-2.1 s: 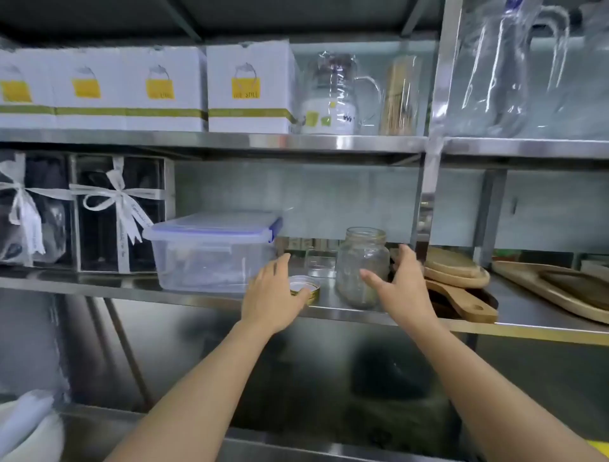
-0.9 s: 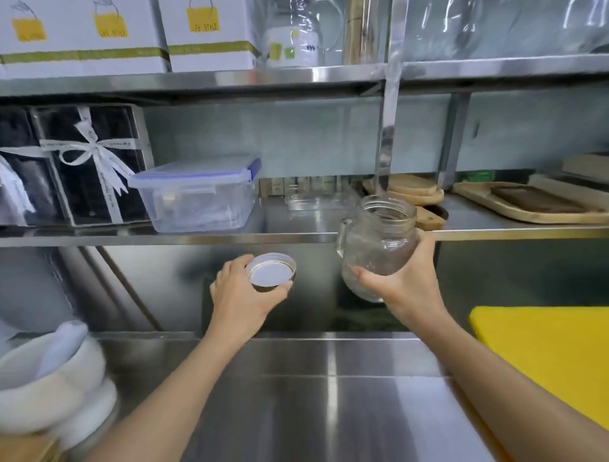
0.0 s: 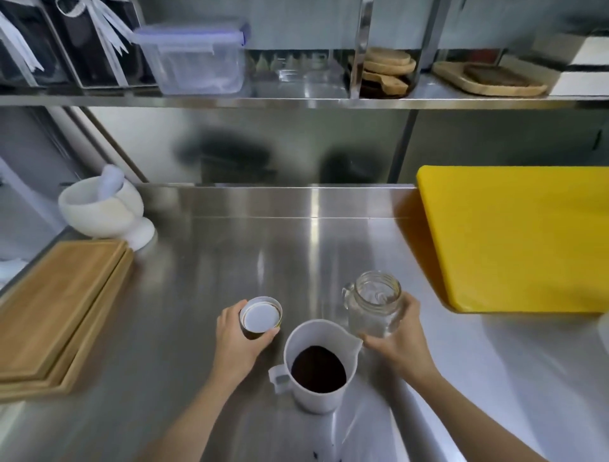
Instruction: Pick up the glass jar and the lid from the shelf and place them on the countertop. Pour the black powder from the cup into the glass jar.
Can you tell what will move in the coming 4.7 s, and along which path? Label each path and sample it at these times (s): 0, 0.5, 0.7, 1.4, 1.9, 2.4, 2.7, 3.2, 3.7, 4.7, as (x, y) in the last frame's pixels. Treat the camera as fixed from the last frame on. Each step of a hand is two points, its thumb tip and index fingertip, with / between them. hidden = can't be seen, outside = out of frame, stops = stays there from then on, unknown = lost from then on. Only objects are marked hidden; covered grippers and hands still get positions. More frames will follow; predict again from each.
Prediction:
glass jar with handle: (373, 305) (378, 321) (378, 326) (378, 333) (366, 349) (366, 349) (366, 349) (366, 349) (374, 357) (333, 378)
gold metal jar lid: (261, 315) (267, 336) stops
translucent plastic measuring cup: (319, 366) (319, 366) (319, 366) (319, 366) (314, 372) (367, 409) (392, 396) (433, 382) (435, 379) (431, 358)
left hand: (278, 331)/(251, 302) (285, 351)/(266, 328) (282, 353)/(262, 321) (270, 344)/(271, 361) (273, 355)/(281, 383) (335, 433)/(336, 435) (370, 422)/(367, 404) (421, 420)/(423, 416) (402, 338)/(351, 304) (319, 416)/(305, 368)
right hand: (350, 337)/(388, 292) (346, 349)/(392, 310) (346, 357)/(391, 310) (401, 298)/(383, 300) (411, 342)/(395, 350) (404, 405)/(398, 429) (441, 417)/(431, 431) (450, 444)/outside (478, 423)/(468, 449) (467, 373)/(472, 410)

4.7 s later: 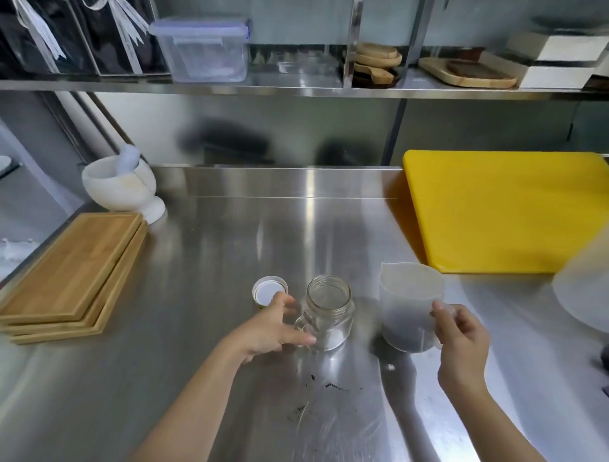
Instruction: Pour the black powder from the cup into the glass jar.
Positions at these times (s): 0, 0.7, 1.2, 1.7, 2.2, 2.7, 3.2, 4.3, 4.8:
translucent plastic measuring cup: (411, 306) (415, 280) (393, 267) (368, 266) (358, 267) (353, 267) (351, 263) (350, 259) (351, 258)
left hand: (316, 338)/(304, 307) (307, 317)/(310, 322) (299, 298)/(307, 313) (296, 295)/(295, 322) (294, 297)/(292, 321) (295, 298)/(296, 320) (298, 297)/(298, 319) (298, 296)/(293, 322) (299, 296)/(298, 322)
right hand: (434, 301)/(438, 329) (455, 258)/(457, 266) (422, 237)/(414, 244) (373, 233)/(374, 239) (347, 246)/(357, 243) (338, 250)/(349, 245) (331, 248)/(347, 246) (331, 252)/(348, 247) (330, 252)/(350, 251)

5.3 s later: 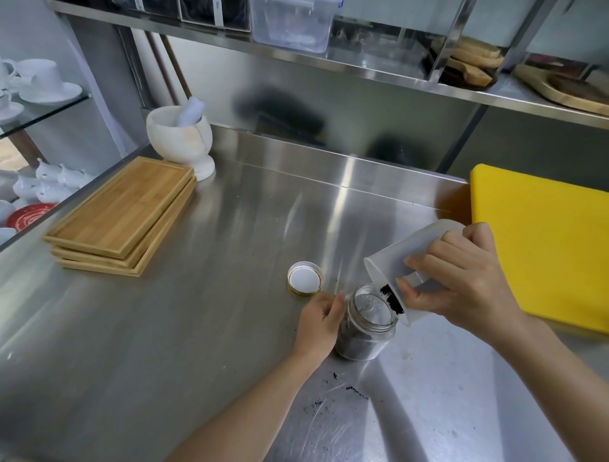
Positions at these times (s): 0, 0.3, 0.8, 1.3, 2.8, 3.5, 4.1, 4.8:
right hand: (397, 261)/(417, 263) (399, 260)/(418, 263) (395, 261)/(413, 263) (389, 263)/(408, 265) (391, 268)/(410, 268) (391, 267)/(409, 266) (390, 272)/(409, 270) (398, 268)/(418, 268)

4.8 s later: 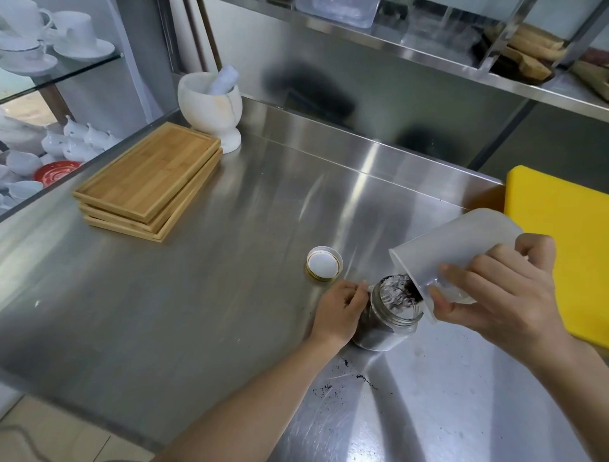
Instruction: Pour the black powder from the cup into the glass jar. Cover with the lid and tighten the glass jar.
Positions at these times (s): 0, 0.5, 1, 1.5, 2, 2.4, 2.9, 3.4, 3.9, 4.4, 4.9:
translucent plastic measuring cup: (455, 258) (454, 259) (451, 262) (448, 267) (450, 268) (456, 267) (455, 279) (460, 297) (449, 308) (458, 310) (458, 310)
left hand: (369, 284)/(359, 314) (367, 283)/(353, 311) (367, 283)/(358, 311) (367, 283)/(353, 310) (367, 282)/(353, 310) (369, 282)/(356, 310) (366, 281)/(352, 309) (367, 281)/(351, 307) (364, 280)/(354, 305) (358, 284)/(363, 305) (361, 293)/(359, 315)
right hand: (433, 264)/(454, 267) (433, 274)/(451, 274) (427, 279)/(445, 272) (427, 287)/(439, 276) (428, 291)/(440, 282) (434, 281)/(454, 273) (471, 272)/(471, 270) (508, 310)/(494, 307) (496, 326)/(482, 319) (422, 334)/(439, 310) (357, 335)/(400, 302)

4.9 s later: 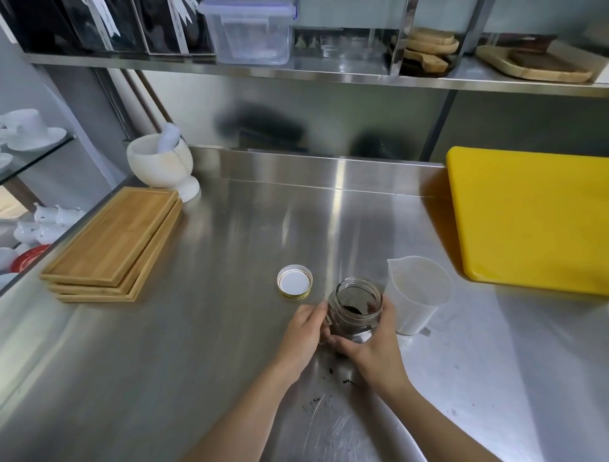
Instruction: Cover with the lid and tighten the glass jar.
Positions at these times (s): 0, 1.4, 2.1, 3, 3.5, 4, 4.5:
glass jar with handle: (355, 311) (357, 323) (363, 318) (308, 314) (327, 326) (336, 320) (334, 322)
left hand: (326, 300)/(327, 321) (343, 291)/(361, 295) (356, 332)/(337, 352) (300, 319)/(273, 338) (308, 331)/(281, 341) (317, 307)/(300, 335) (317, 296)/(308, 323)
right hand: (328, 341)/(357, 299) (329, 348)/(361, 302) (334, 345)/(369, 301) (320, 346)/(344, 288) (315, 365)/(338, 297) (326, 356)/(345, 299) (321, 367)/(347, 300)

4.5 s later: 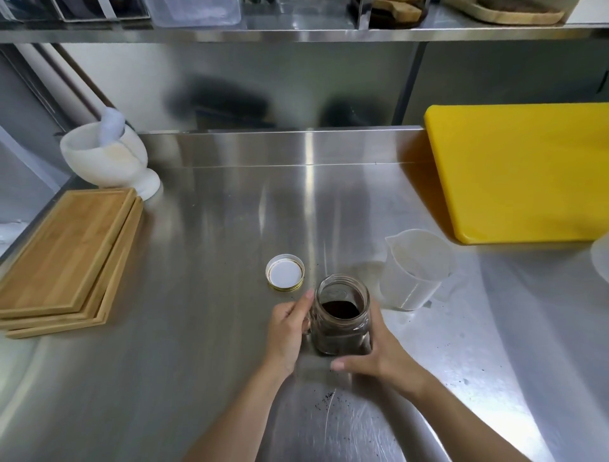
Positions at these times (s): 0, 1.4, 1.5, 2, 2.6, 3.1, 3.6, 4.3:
gold metal jar lid: (285, 272) (287, 249) (294, 238) (350, 235) (376, 246) (341, 286) (344, 296) (341, 291)
left hand: (316, 289)/(309, 318) (307, 257)/(271, 225) (316, 248)/(281, 212) (373, 260)/(345, 197) (307, 241)/(309, 247) (313, 283)/(311, 308) (316, 279)/(304, 315) (308, 280)/(310, 316)
right hand: (332, 365)/(347, 287) (339, 351)/(348, 287) (341, 350)/(351, 284) (385, 245)/(374, 228) (381, 239)/(363, 226) (323, 308)/(314, 257) (335, 321)/(307, 274) (332, 321)/(314, 266)

